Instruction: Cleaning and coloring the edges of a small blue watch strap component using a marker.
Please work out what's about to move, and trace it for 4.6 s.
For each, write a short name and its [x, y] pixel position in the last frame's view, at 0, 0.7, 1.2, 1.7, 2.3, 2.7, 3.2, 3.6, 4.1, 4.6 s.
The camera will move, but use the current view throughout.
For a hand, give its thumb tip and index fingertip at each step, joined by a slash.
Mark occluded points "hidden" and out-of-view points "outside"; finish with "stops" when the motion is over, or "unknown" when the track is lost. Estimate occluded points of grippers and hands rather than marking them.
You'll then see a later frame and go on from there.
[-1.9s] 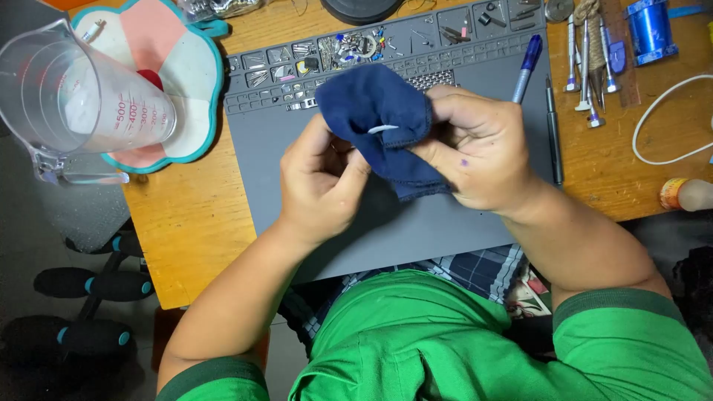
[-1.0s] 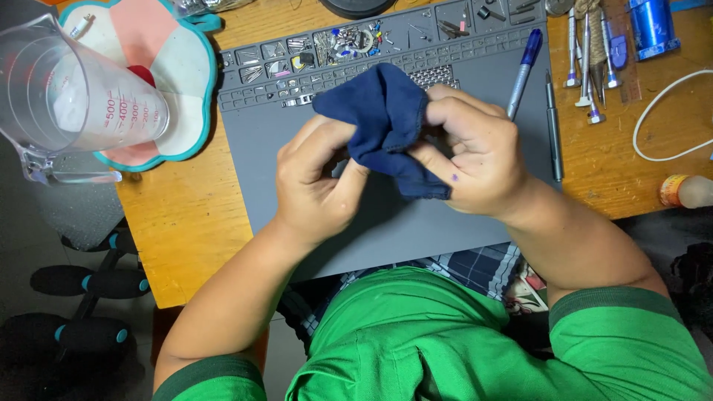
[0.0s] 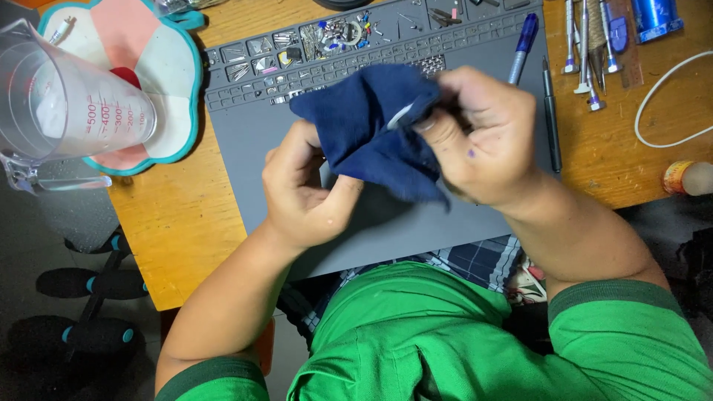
navy blue cloth: [373, 125] [385, 110] [592, 47] hidden hidden hidden hidden hidden hidden hidden
white plastic ring: [401, 115] [386, 130] [308, 100] [377, 141] [374, 117] [391, 109] [396, 114] [392, 105] [365, 126] [365, 125]
metal tweezers: hidden [316, 158] [316, 158] [316, 158] [309, 163] [336, 142] [338, 125] [336, 134] [346, 142] [346, 140]
left hand: [361, 159]/[340, 154] [327, 186]/[320, 130] [298, 113]/[307, 95] [357, 151]/[355, 141] [294, 173]/[292, 166] [323, 147]/[328, 149] [328, 134]/[335, 128] [336, 144]/[337, 135] [349, 150]/[348, 144] [349, 151]/[342, 150]
right hand: [416, 114]/[417, 106] [405, 114]/[410, 129] [615, 12]/[619, 35] [382, 145]/[377, 125] [375, 120]/[379, 94] [392, 112]/[409, 101] [388, 104]/[403, 98] [386, 102]/[403, 96] [361, 135]/[376, 117] [355, 140]/[374, 124]

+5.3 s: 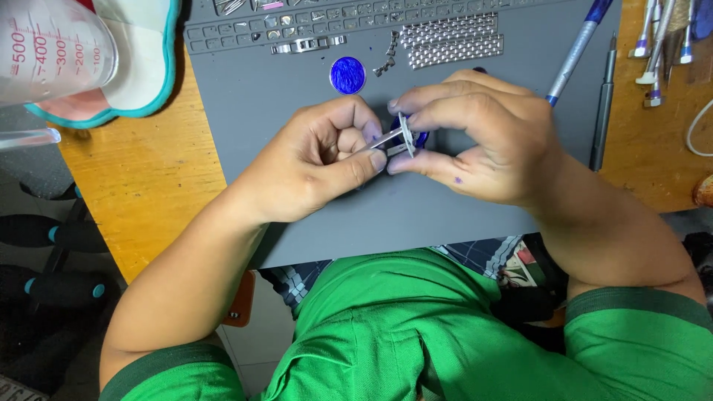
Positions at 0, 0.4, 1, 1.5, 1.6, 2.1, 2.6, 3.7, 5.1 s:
white plastic ring: [407, 135] [400, 138] [400, 143] [416, 124] [423, 115] [420, 109] [424, 110] [418, 148] [402, 141]
metal tweezers: [377, 145] [368, 152] [368, 151] [385, 136] [376, 118] [378, 123] [379, 124] hidden hidden
left hand: [383, 159]/[373, 153] [384, 163]/[366, 158] [383, 163]/[360, 160] [376, 147]/[396, 145] [367, 126]/[386, 128] [375, 135]/[382, 136] [374, 137]/[375, 138] [376, 153]/[397, 103] [375, 146]/[394, 114]
right hand: [385, 174]/[416, 121] [386, 172]/[401, 122] [383, 173]/[399, 125] [391, 163]/[417, 97] [393, 149]/[427, 85] [392, 134]/[419, 81] [402, 136]/[422, 85] [394, 170]/[406, 118] [396, 171]/[407, 110]

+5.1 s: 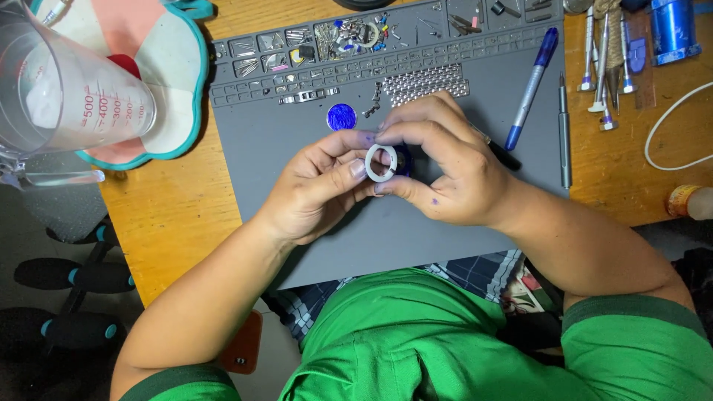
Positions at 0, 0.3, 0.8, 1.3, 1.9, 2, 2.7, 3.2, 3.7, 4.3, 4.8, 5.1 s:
white plastic ring: [381, 163] [381, 167] [372, 152] [364, 139] [367, 142] [360, 132] [371, 137] [372, 141] [359, 140] [350, 138] stops
dark gray pen-shaped screwdriver: [564, 134] [564, 134] [564, 134] [574, 127] [431, 191] [476, 165] [568, 138] stops
slim silver precision screwdriver: [602, 65] [602, 65] [602, 65] [602, 65] [602, 65] [602, 65] [605, 71] [608, 76] [457, 174] [412, 173] stops
left hand: [360, 168]/[374, 143] [360, 174]/[389, 148] [353, 166]/[374, 128] [347, 153]/[366, 111] [349, 157]/[367, 115] [343, 147]/[358, 108] [358, 151]/[370, 114] [359, 152]/[371, 118] [339, 149]/[366, 118] [324, 139]/[358, 121] [332, 147]/[348, 115] [336, 155]/[347, 120]
right hand: [377, 186]/[381, 138] [379, 190]/[382, 140] [602, 114]/[610, 100] [593, 152]/[591, 118] [472, 210]/[453, 178] [511, 188]/[497, 153] unknown

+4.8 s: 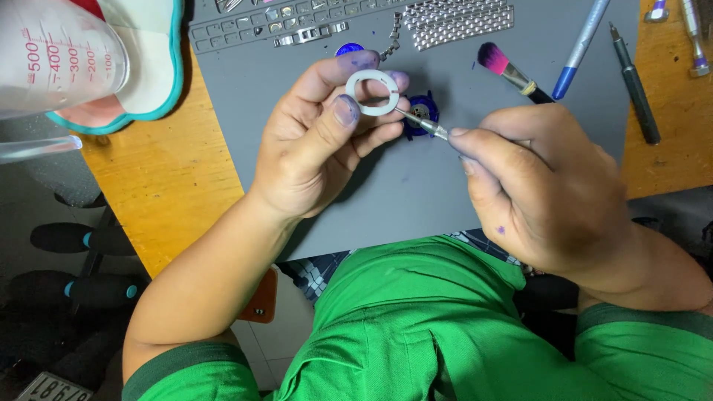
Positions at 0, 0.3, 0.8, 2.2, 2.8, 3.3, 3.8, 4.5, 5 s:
white plastic ring: [372, 92] [376, 100] [385, 111] [388, 46] [376, 30] [394, 50] [417, 73] [428, 71] [427, 69]
slim silver precision screwdriver: [448, 135] [448, 137] [449, 147] [375, 130] [354, 97] [366, 102] [364, 123] [383, 87] [383, 83]
blue and silver marker: [586, 37] [586, 37] [586, 37] [586, 37] outside outside outside [573, 111] [541, 108]
blue marker cap: [564, 84] [564, 84] [564, 84] [564, 84] [573, 63] [583, 43] [563, 5] stops
left hand: [350, 109]/[369, 63] [356, 120]/[369, 71] [366, 137]/[377, 78] [373, 119]/[390, 126] [347, 99]/[369, 107] [359, 106]/[382, 115] [382, 126]/[373, 117] [375, 94]/[372, 70] [360, 87]/[369, 76]
right hand: [477, 149]/[461, 131] [478, 150]/[462, 138] [473, 162]/[465, 140] [635, 66]/[581, 36] outside outside outside [467, 83]/[472, 68] [450, 86]/[453, 71]

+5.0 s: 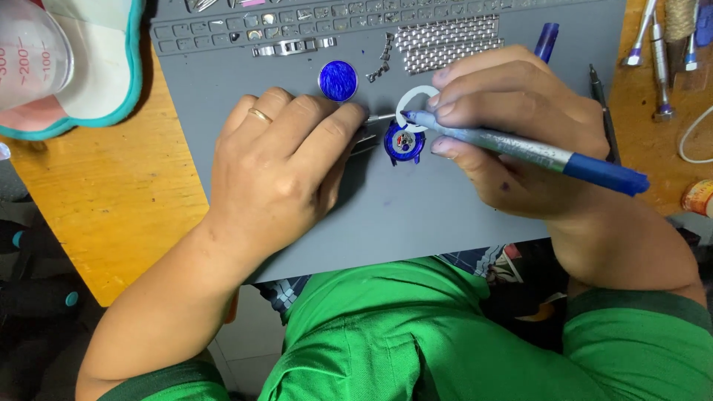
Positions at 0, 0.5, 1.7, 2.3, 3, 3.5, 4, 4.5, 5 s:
white plastic ring: [419, 108] [419, 107] [423, 122] [421, 118] [420, 118] stops
blue and silver marker: [526, 150] [517, 160] [531, 169] [516, 172] [513, 174] [515, 172] [516, 170] [515, 172] [520, 163]
left hand: [347, 121]/[356, 108] [348, 121]/[355, 107] [359, 140]/[359, 119] [358, 133]/[357, 113] [356, 129]/[356, 112] stops
right hand: [444, 132]/[448, 116] [436, 141]/[442, 126] [439, 154]/[450, 124] [424, 152]/[439, 130] [422, 151]/[437, 136] [425, 148]/[437, 139] [426, 148]/[437, 142] [427, 154]/[437, 143] [431, 146]/[444, 133]

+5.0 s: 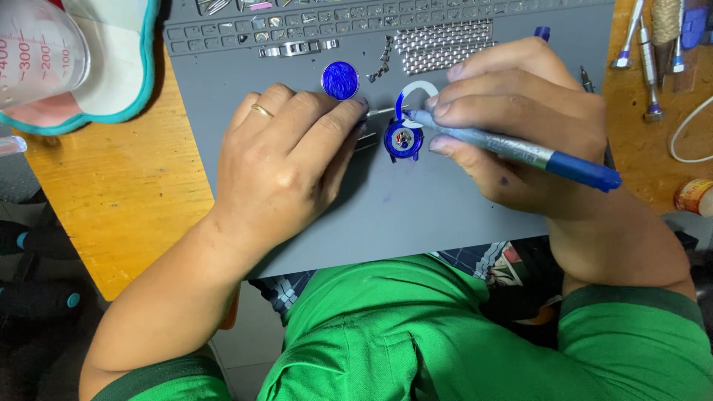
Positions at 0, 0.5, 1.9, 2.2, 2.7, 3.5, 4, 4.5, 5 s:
slim silver precision screwdriver: [373, 113] [372, 113] [364, 124] [363, 130] [365, 139] stops
blue and silver marker: [513, 148] [513, 153] [536, 143] [536, 151] [509, 156] [504, 169] [501, 171] [511, 167] [517, 161]
left hand: [357, 117]/[357, 101] [357, 116]/[358, 102] [358, 134]/[353, 120] [360, 139]/[364, 141] [368, 146]/[374, 144] [367, 149]/[373, 147] [369, 150]/[373, 149] [369, 149]/[371, 145] [370, 151]/[368, 146]
right hand: [430, 134]/[442, 122] [430, 137]/[441, 125] [446, 129]/[460, 99] [447, 134]/[464, 108] [429, 138]/[442, 114] [420, 151]/[436, 131] [420, 153]/[434, 130] [427, 146]/[442, 126] [431, 136]/[451, 120]

